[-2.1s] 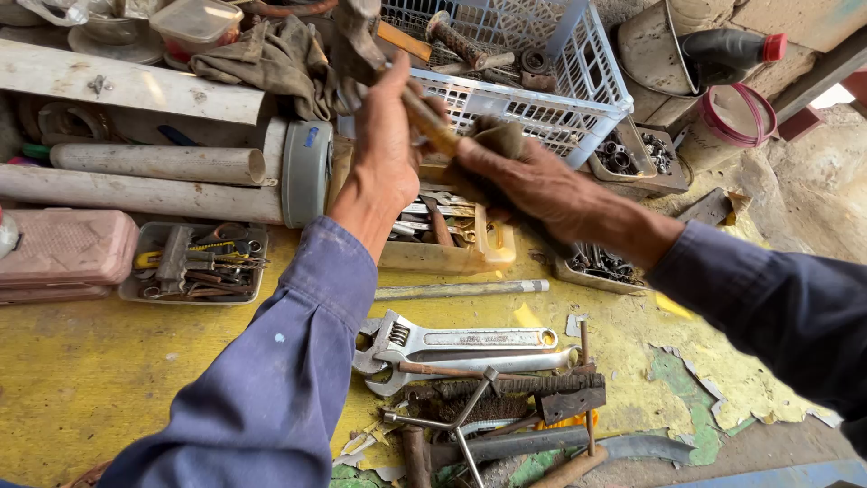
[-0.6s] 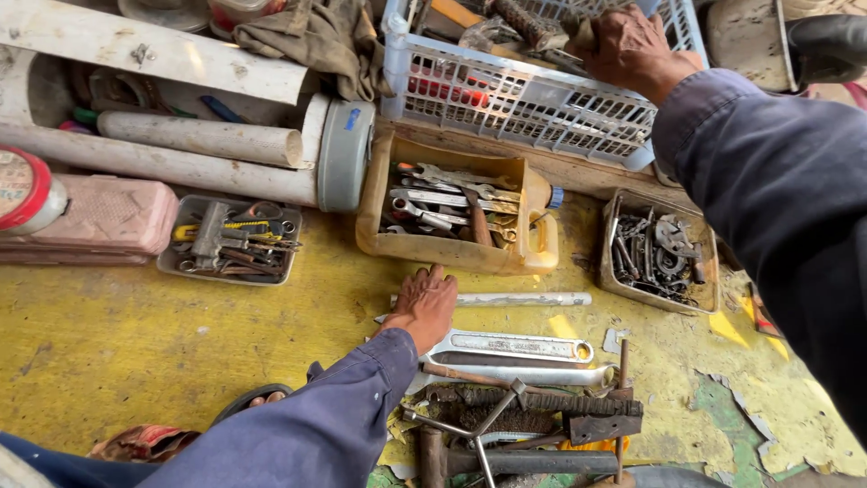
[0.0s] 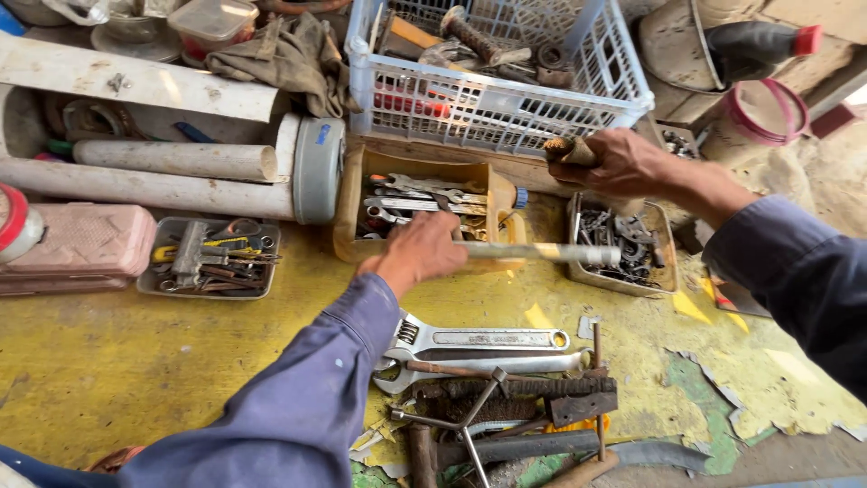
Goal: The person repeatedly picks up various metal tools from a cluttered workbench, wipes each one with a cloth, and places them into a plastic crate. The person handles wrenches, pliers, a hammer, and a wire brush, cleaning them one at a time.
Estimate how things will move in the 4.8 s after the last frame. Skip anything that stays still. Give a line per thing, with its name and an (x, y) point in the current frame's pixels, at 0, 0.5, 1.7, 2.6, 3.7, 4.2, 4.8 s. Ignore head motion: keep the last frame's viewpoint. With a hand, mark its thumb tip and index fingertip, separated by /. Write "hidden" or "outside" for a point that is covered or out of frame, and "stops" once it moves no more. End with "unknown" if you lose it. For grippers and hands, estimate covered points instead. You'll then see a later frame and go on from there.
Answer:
olive-brown wiping cloth: (574, 153) (544, 205) (515, 168) (581, 197) (650, 86) (646, 50) (618, 61)
grey metal pipe: (494, 251) (477, 225) (477, 153) (608, 121) (554, 48) (570, 20) (531, 41)
left hand: (452, 250)/(453, 250) (467, 218)/(459, 233) (414, 50)/(424, 69) (644, 132)/(622, 104) (414, 107)/(426, 135) (428, 124)/(432, 144) (435, 144)/(436, 159)
right hand: (559, 173)/(575, 177) (540, 204)/(544, 212) (489, 179)/(500, 190) (551, 211)/(549, 195) (641, 42)/(629, 69) (642, 3)/(644, 23) (631, 16)/(629, 34)

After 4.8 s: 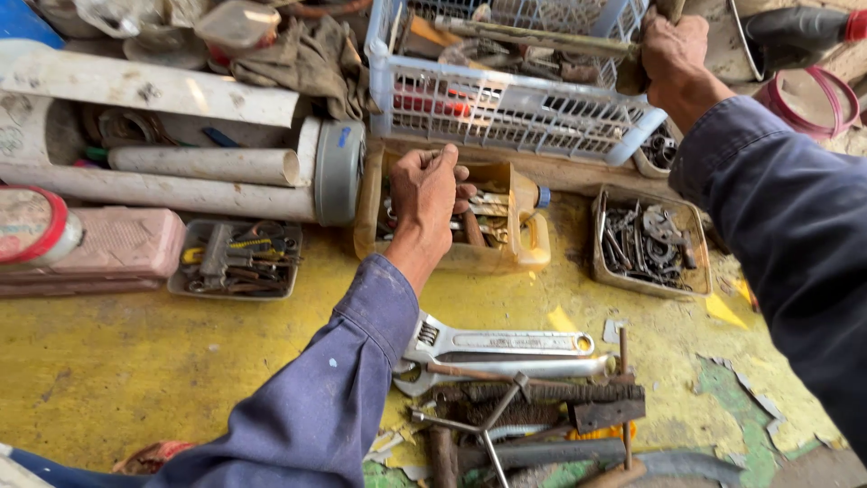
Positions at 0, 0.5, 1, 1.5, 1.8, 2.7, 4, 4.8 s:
olive-brown wiping cloth: (639, 57) (617, 113) (507, 296) (486, 289) (517, 270) (520, 235) (576, 91) (488, 131)
grey metal pipe: (549, 38) (507, 70) stops
large silver adjustable wrench: (490, 343) (489, 338) (476, 328) (532, 281) (552, 269) (407, 156) (495, 253) (468, 243)
left hand: (450, 145)/(451, 160) (451, 330)/(453, 324) (446, 343)/(446, 312) (472, 306)/(464, 286) (498, 287)/(492, 268) (347, 35)/(386, 69) (484, 105)/(555, 176) (392, 108)/(462, 131)
right hand: (653, 10)/(651, 28) (626, 81)/(604, 111) (513, 300)/(499, 302) (494, 304)/(519, 294) (517, 309)/(524, 282) (481, 235)/(487, 250) outside/(527, 61) (508, 78)/(496, 131)

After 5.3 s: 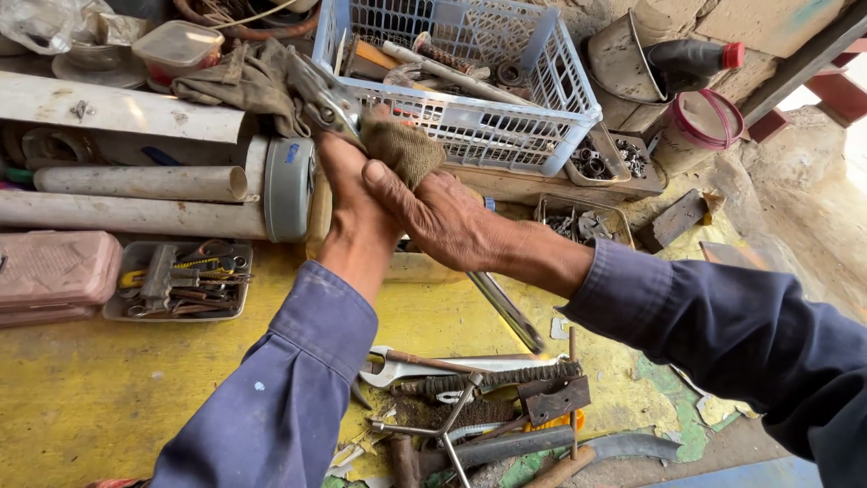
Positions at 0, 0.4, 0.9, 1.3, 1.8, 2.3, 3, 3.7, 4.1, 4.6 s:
olive-brown wiping cloth: (402, 149) (424, 152) (429, 169) (472, 161) (547, 48) (495, 52) (512, 202) (500, 321) (505, 364) (538, 223)
large silver adjustable wrench: (423, 210) (413, 190) (405, 187) (352, 130) (488, 58) (467, 69) (462, 87) stops
dark rubber-wrapped chisel: (488, 378) (488, 378) (488, 378) (488, 378) (488, 378) (488, 378) (507, 355) (496, 381) (479, 375) (479, 222)
left hand: (301, 123)/(354, 127) (298, 73)/(316, 42) (263, 35)/(375, 53) (175, 52)/(278, 36) (410, 32)/(426, 65) (451, 113)/(460, 137) (461, 361)/(459, 360) (458, 395)/(460, 367) (457, 385)/(457, 366) (389, 156)/(419, 186)
right hand: (373, 172)/(365, 161) (374, 162)/(386, 168) (397, 198)/(405, 218) (454, 224)/(456, 198) (520, 101)/(536, 73) (489, 89)/(509, 67) (517, 199)/(503, 205) (503, 329)/(533, 335) (518, 388)/(517, 379) (522, 246)/(539, 257)

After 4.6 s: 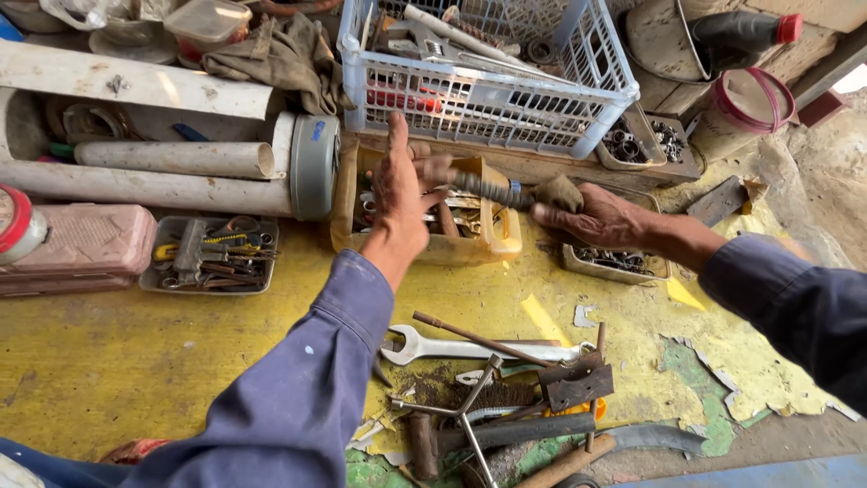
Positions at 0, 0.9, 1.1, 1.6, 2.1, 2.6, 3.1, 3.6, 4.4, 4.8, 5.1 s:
olive-brown wiping cloth: (557, 198) (514, 166) (515, 168) (495, 213) (516, 133) outside outside (569, 38) (511, 302) (509, 295) (547, 286)
dark rubber-wrapped chisel: (494, 191) (470, 109) (470, 114) (442, 124) (452, 80) outside outside (495, 43) stops
rusty T-handle socket wrench: (501, 348) (501, 348) (501, 348) (501, 348) (501, 348) (501, 348) (501, 348) (501, 348) (520, 309) (518, 289) (536, 262)
rusty metal plate with rod: (578, 388) (578, 388) (578, 388) (578, 388) (578, 388) (578, 388) (578, 388) (578, 388) (578, 388) (578, 388) (568, 365)
left hand: (407, 124)/(436, 156) (448, 75)/(465, 82) (451, 84)/(463, 83) (415, 91)/(435, 81) (429, 76)/(426, 58) (482, 89)/(485, 92) (483, 112)/(478, 112) (476, 165)/(475, 160) (469, 292)/(469, 284) (474, 274)/(482, 265) (520, 229)/(521, 213)
right hand: (539, 220)/(557, 233) (481, 149)/(488, 172) (483, 148)/(486, 172) (472, 177)/(457, 215) (516, 149)/(508, 145) (598, 14)/(610, 8) (517, 7)/(530, 3) (563, 19)/(571, 28) (493, 303)/(515, 315) (488, 302)/(504, 317) (528, 277)/(524, 288)

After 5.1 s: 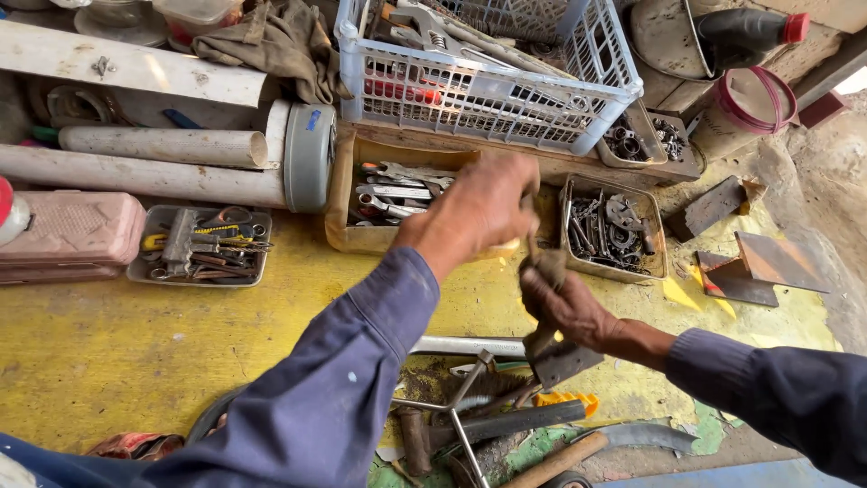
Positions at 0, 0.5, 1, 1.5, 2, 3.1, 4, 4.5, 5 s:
olive-brown wiping cloth: (545, 282) (533, 180) (505, 133) (497, 192) (481, 167) (516, 211) (661, 76) (611, 83) (653, 75)
rusty T-handle socket wrench: (534, 258) (511, 159) (503, 169) (444, 151) (430, 135) (408, 88) (617, 117) (587, 90) (604, 106)
rusty metal plate with rod: (564, 361) (535, 315) stops
left hand: (519, 224)/(521, 208) (506, 67)/(514, 120) (471, 55)/(491, 89) (337, 5)/(364, 53) outside/(358, 65) (436, 20)/(443, 75) (487, 127)/(589, 157) (535, 132)/(538, 167) (515, 174)/(520, 203)
right hand: (526, 273)/(522, 283) (504, 183)/(501, 206) (473, 136)/(477, 150) (470, 202)/(495, 214) (452, 197)/(474, 205) (504, 213)/(500, 227) outside/(710, 18) (604, 46)/(587, 78) outside

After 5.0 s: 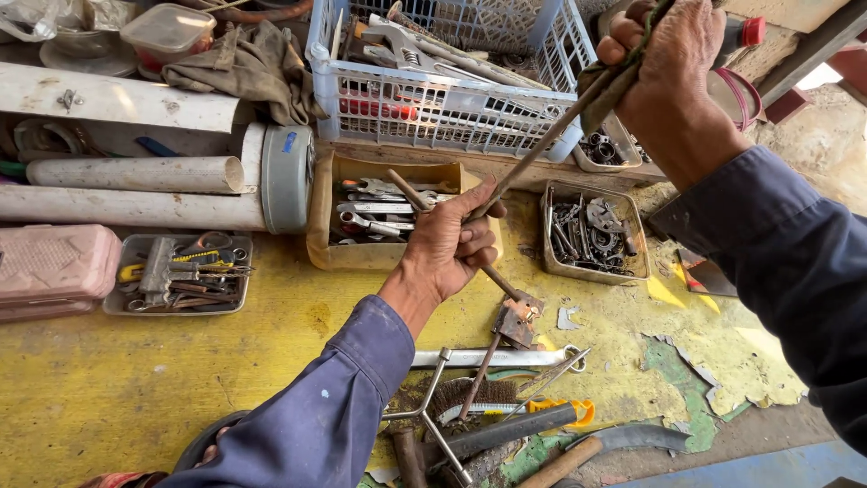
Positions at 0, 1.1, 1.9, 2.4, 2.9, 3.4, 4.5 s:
olive-brown wiping cloth: (612, 84) (566, 86) (542, 111) (526, 112) (512, 133) (489, 149) (543, 0)
rusty T-handle socket wrench: (569, 115) (510, 176) (549, 104) (517, 80) (460, 69) (377, 91) (490, 2)
left hand: (486, 184)/(492, 212) (448, 185)/(427, 222) (448, 146)/(485, 146) (523, 162)/(488, 120) (466, 122)/(478, 119) (402, 90)/(420, 104) (429, 103)/(448, 120)
right hand: outside/(658, 7) outside/(579, 143) (622, 41)/(561, 117) (511, 90)/(501, 132) (493, 141)/(490, 164) (478, 160)/(488, 172) (547, 5)/outside

